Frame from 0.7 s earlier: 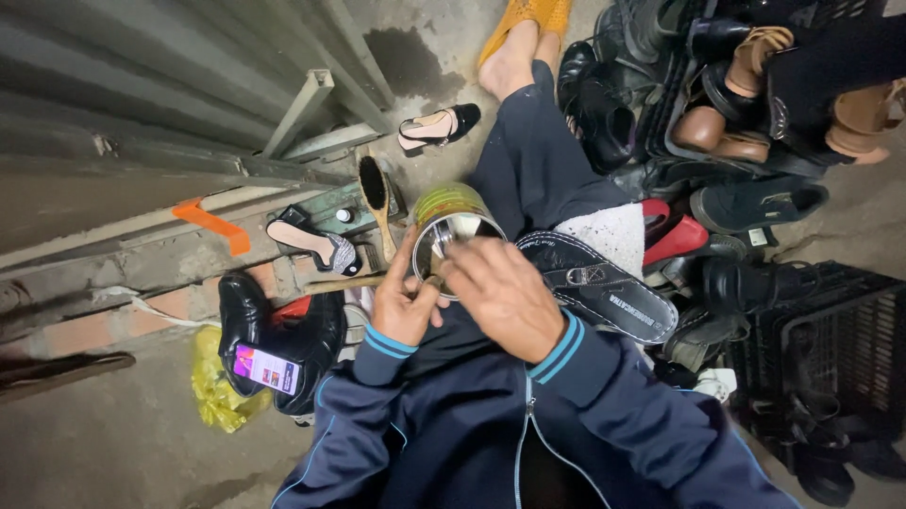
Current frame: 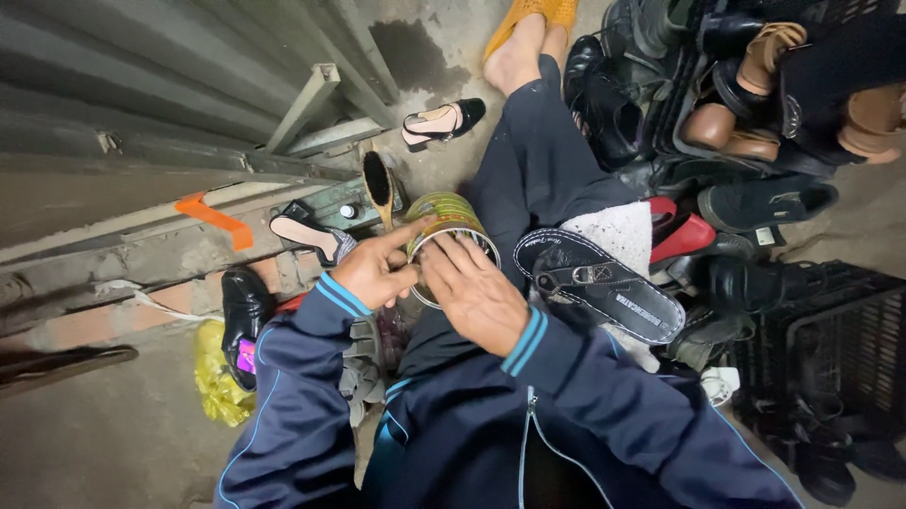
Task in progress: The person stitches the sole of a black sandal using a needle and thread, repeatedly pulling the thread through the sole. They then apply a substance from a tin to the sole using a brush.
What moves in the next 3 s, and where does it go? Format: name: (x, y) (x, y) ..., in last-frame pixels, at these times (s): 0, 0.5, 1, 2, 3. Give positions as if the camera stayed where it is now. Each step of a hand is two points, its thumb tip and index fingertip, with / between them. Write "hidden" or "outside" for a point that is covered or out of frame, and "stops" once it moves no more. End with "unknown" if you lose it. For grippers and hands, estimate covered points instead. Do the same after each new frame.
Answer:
yellow-green tin can: (450, 235) (452, 237) (437, 240) (418, 245) (417, 180)
black sandal with white stitching: (597, 286) (597, 286) (597, 286) (597, 286) (716, 287)
small wooden-handled glue brush: hidden hidden hidden (450, 235) (423, 172)
left hand: (414, 273)/(433, 221) (431, 290)/(453, 234) (443, 304)/(435, 227) (390, 270)/(384, 227) (433, 214)/(420, 209)
right hand: (431, 287)/(423, 265) (446, 290)/(429, 272) (451, 282)/(445, 267) (482, 291)/(481, 254) (791, 345)/(760, 331)

